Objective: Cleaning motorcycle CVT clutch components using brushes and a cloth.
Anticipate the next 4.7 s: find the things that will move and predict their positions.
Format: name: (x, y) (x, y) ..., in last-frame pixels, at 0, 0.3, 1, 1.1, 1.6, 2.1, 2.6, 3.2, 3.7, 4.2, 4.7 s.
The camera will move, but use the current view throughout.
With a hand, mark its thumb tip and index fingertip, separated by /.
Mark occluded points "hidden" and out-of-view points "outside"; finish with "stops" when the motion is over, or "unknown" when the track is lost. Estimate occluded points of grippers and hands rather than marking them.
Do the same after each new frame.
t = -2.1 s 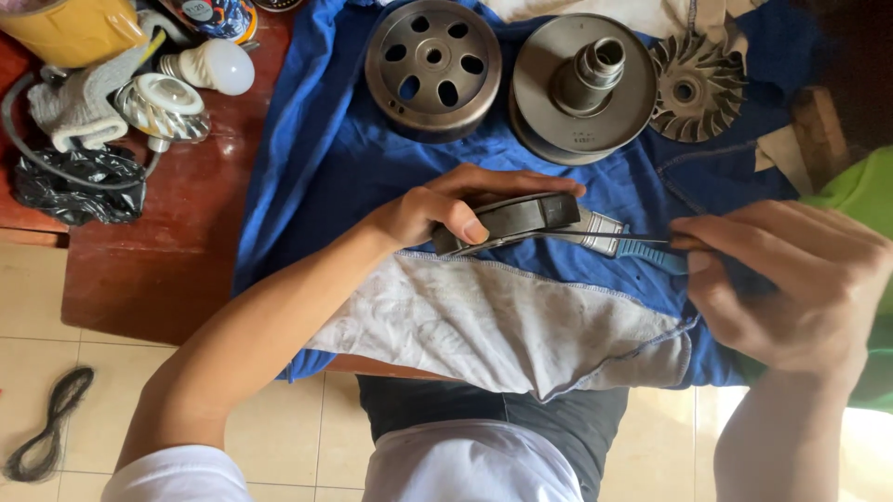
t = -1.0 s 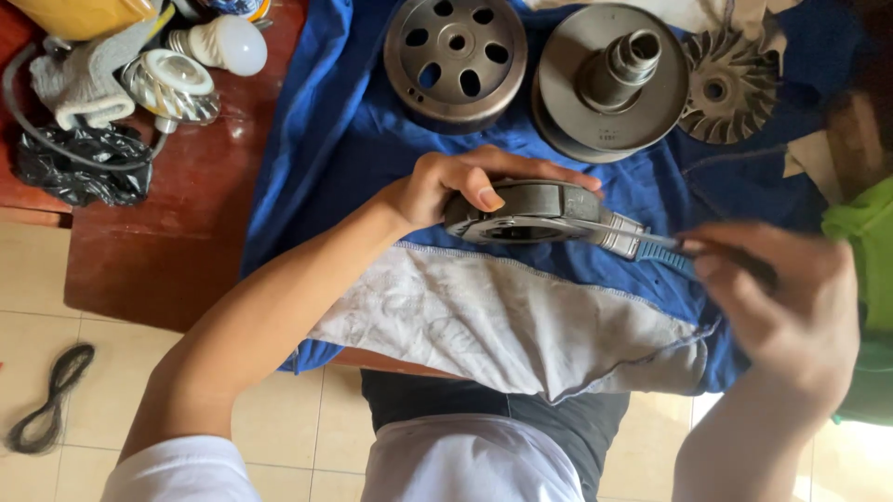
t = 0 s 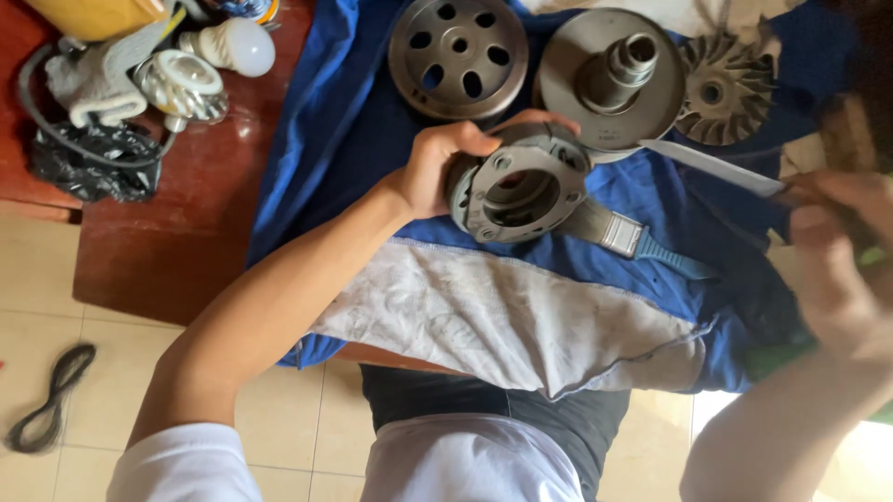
knife with brown handle: (754, 181) (680, 227) (548, 310) (545, 311) (523, 311) (503, 310) (529, 307) (534, 315) (526, 313) (533, 318) (554, 319)
left hand: (485, 147)/(572, 142) (499, 131)/(575, 129) (506, 137)/(573, 131) (507, 136)/(572, 130) (499, 130)/(558, 124) (486, 116)/(542, 109) (503, 134)/(568, 126) (505, 140)/(567, 132) (500, 139)/(563, 131) (494, 139)/(558, 132) (497, 146)/(557, 130)
right hand: (729, 232)/(722, 208) (601, 287)/(598, 256) (565, 336)/(569, 305) (561, 336)/(564, 306) (538, 376)/(547, 333) (513, 383)/(523, 332) (550, 353)/(549, 314) (552, 358)/(546, 309) (547, 363)/(542, 309) (543, 362)/(539, 310) (568, 366)/(563, 321)

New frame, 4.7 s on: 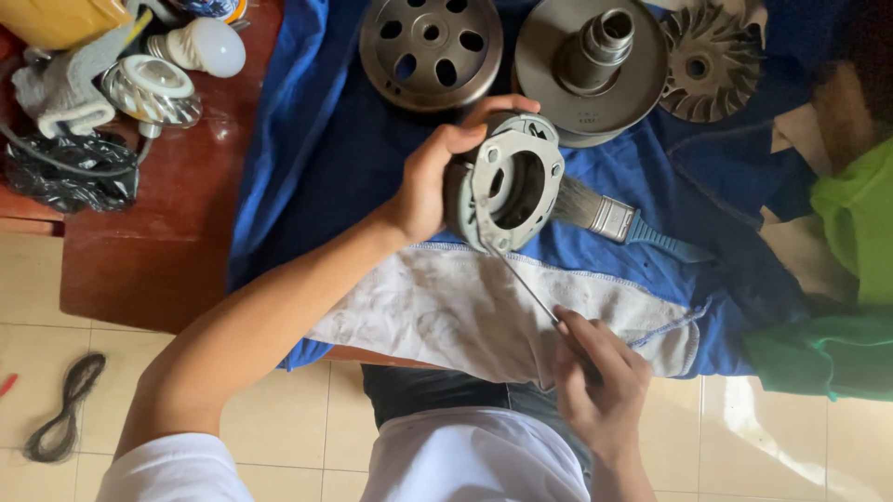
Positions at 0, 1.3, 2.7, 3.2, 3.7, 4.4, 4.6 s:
metal clutch shoe assembly: (507, 183) (551, 193) (522, 171) (518, 187) (504, 176) (506, 176) (509, 189)
knife with brown handle: (544, 308) (647, 187) (619, 252) stops
wooden wire brush: (843, 116) (843, 116) (859, 118) hidden hidden (671, 144) (593, 137)
left hand: (475, 133)/(538, 114) (535, 207)/(517, 162) (467, 139)/(482, 177) (463, 150)/(479, 182) (449, 104)/(465, 161) (450, 102)/(466, 155) (461, 113)/(475, 167)
right hand: (562, 355)/(554, 310) (633, 254)/(641, 220) (843, 202)/(866, 156) unknown

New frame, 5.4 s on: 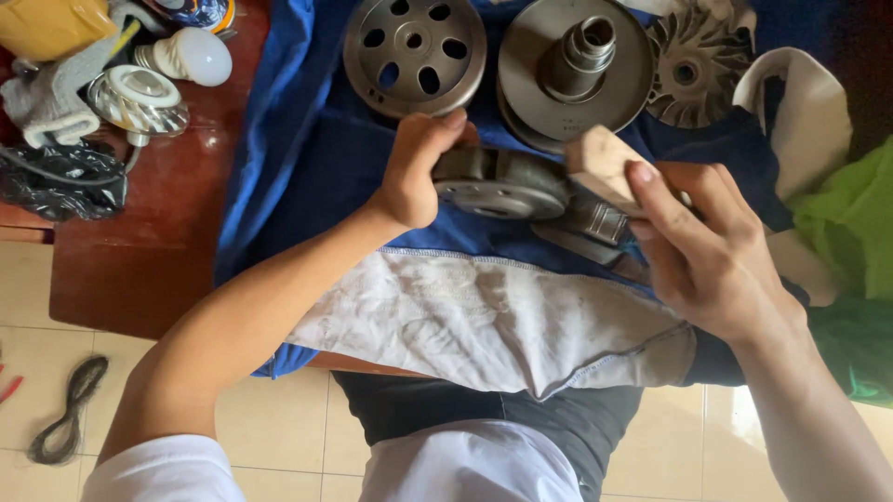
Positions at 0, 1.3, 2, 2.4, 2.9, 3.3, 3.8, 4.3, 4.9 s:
metal clutch shoe assembly: (502, 184) (498, 185) (499, 152) (500, 243) (477, 250) (468, 289) (504, 302) (456, 262) (511, 335)
wooden wire brush: (624, 181) (532, 117) (768, 198) (567, 230) (576, 230) (684, 293) (626, 246) (581, 271) (701, 146)
left hand: (449, 116)/(463, 155) (472, 136)/(472, 154) (389, 78)/(477, 94) (443, 217)/(482, 204) (362, 259)/(409, 228) (340, 246)/(411, 229) (395, 247)/(444, 240) (365, 226)/(434, 198) (423, 241)/(471, 253)
right hand: (630, 209)/(621, 155) (565, 172)/(553, 109) (727, 248)/(737, 217) (585, 314)/(608, 252) (604, 298)/(639, 255) (664, 376)/(675, 305) (648, 356)/(679, 289) (626, 327)/(642, 252) (696, 231)/(746, 179)

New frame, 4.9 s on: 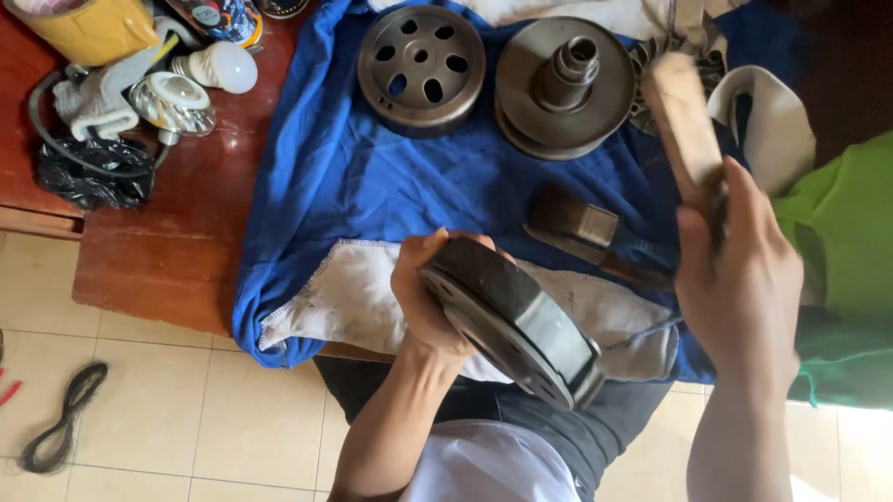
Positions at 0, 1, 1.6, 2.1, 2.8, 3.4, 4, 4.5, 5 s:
metal clutch shoe assembly: (511, 321) (485, 280) (506, 306) (501, 284) (487, 289) (524, 317) (501, 271) (514, 227) (491, 226)
wooden wire brush: (689, 146) (633, 272) (655, 225) (635, 294) (631, 270) (653, 272) (623, 268) (536, 272) (536, 283)
left hand: (431, 231)/(475, 241) (410, 239)/(474, 233) (425, 256)/(471, 255) (421, 244)/(473, 242) (422, 247)/(473, 246) (445, 258)/(490, 264) (427, 231)/(474, 228) (428, 218)/(473, 213) (418, 209)/(455, 197)
right hand: (686, 225)/(730, 176) (649, 342)/(676, 290) (668, 322)/(689, 265) (679, 361)/(695, 303) (653, 340)/(679, 278) (648, 350)/(677, 293) (643, 332)/(661, 283) (569, 319)/(572, 290) (555, 331)/(566, 294)

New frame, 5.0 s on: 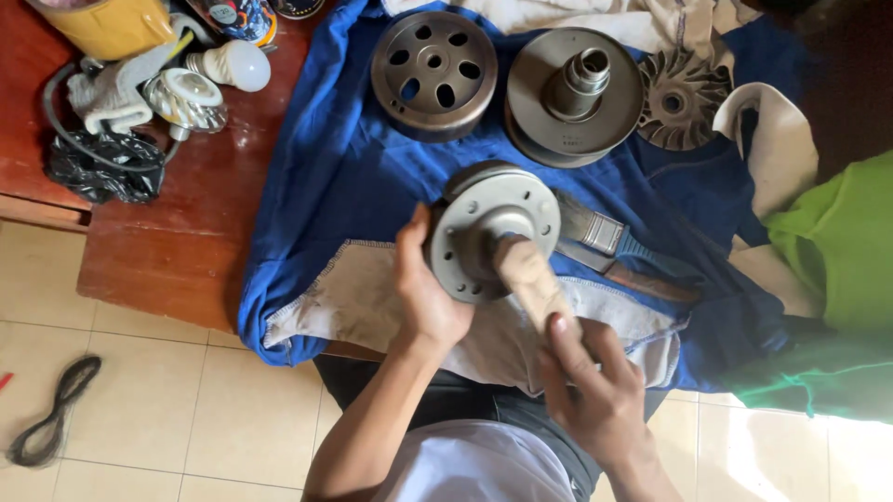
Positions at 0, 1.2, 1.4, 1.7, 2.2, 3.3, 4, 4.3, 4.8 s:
metal clutch shoe assembly: (493, 231) (494, 253) (496, 249) (499, 255) (496, 251) stops
wooden wire brush: (537, 290) (564, 276) (508, 345) (629, 252) (555, 318) (587, 261) (584, 265) (556, 305) (574, 240)
left hand: (420, 214)/(458, 203) (441, 283)/(478, 267) (445, 279)/(479, 266) (436, 282)/(474, 269) (438, 280)/(477, 271) (437, 267)/(463, 279) (434, 263)/(457, 269) (437, 262)/(448, 266) (442, 277)/(446, 268)
right hand: (556, 338)/(569, 301) (582, 356)/(576, 324) (580, 365)/(570, 333) (634, 318)/(646, 274) (592, 367)/(589, 337) (596, 332)/(605, 284) (578, 333)/(598, 283) (568, 355)/(585, 308) (571, 320)/(588, 269)

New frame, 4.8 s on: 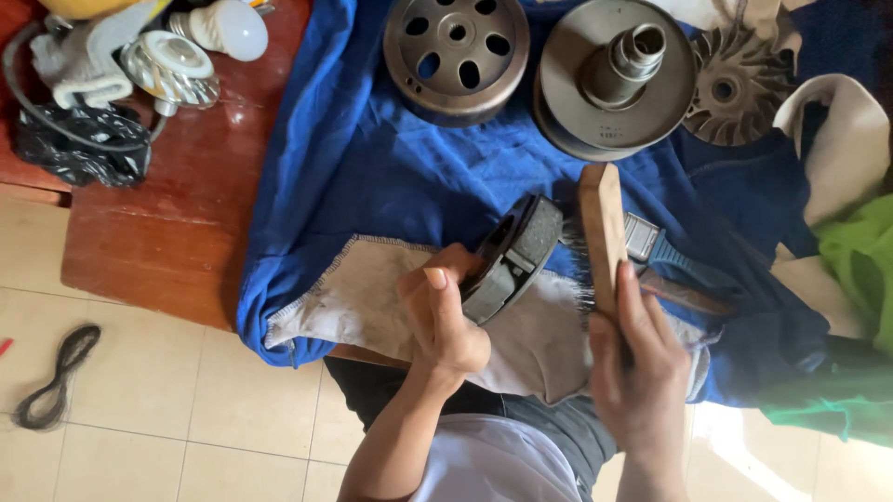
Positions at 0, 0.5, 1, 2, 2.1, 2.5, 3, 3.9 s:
metal clutch shoe assembly: (511, 259) (495, 239) (497, 250) stops
wooden wire brush: (604, 244) (616, 309) (632, 275) (634, 273) (622, 277) (624, 280) (614, 285) (604, 285)
left hand: (457, 287)/(461, 272) (402, 216)/(465, 195) (433, 233)/(470, 214) (435, 244)/(468, 221) (435, 244)/(467, 222) (436, 249)/(470, 221) stops
right hand: (594, 331)/(618, 279) (599, 374)/(615, 323) (571, 364)/(624, 307) (598, 354)/(653, 303) (595, 355)/(648, 303) (587, 362)/(643, 309) (591, 378)/(643, 319) (572, 366)/(632, 313)

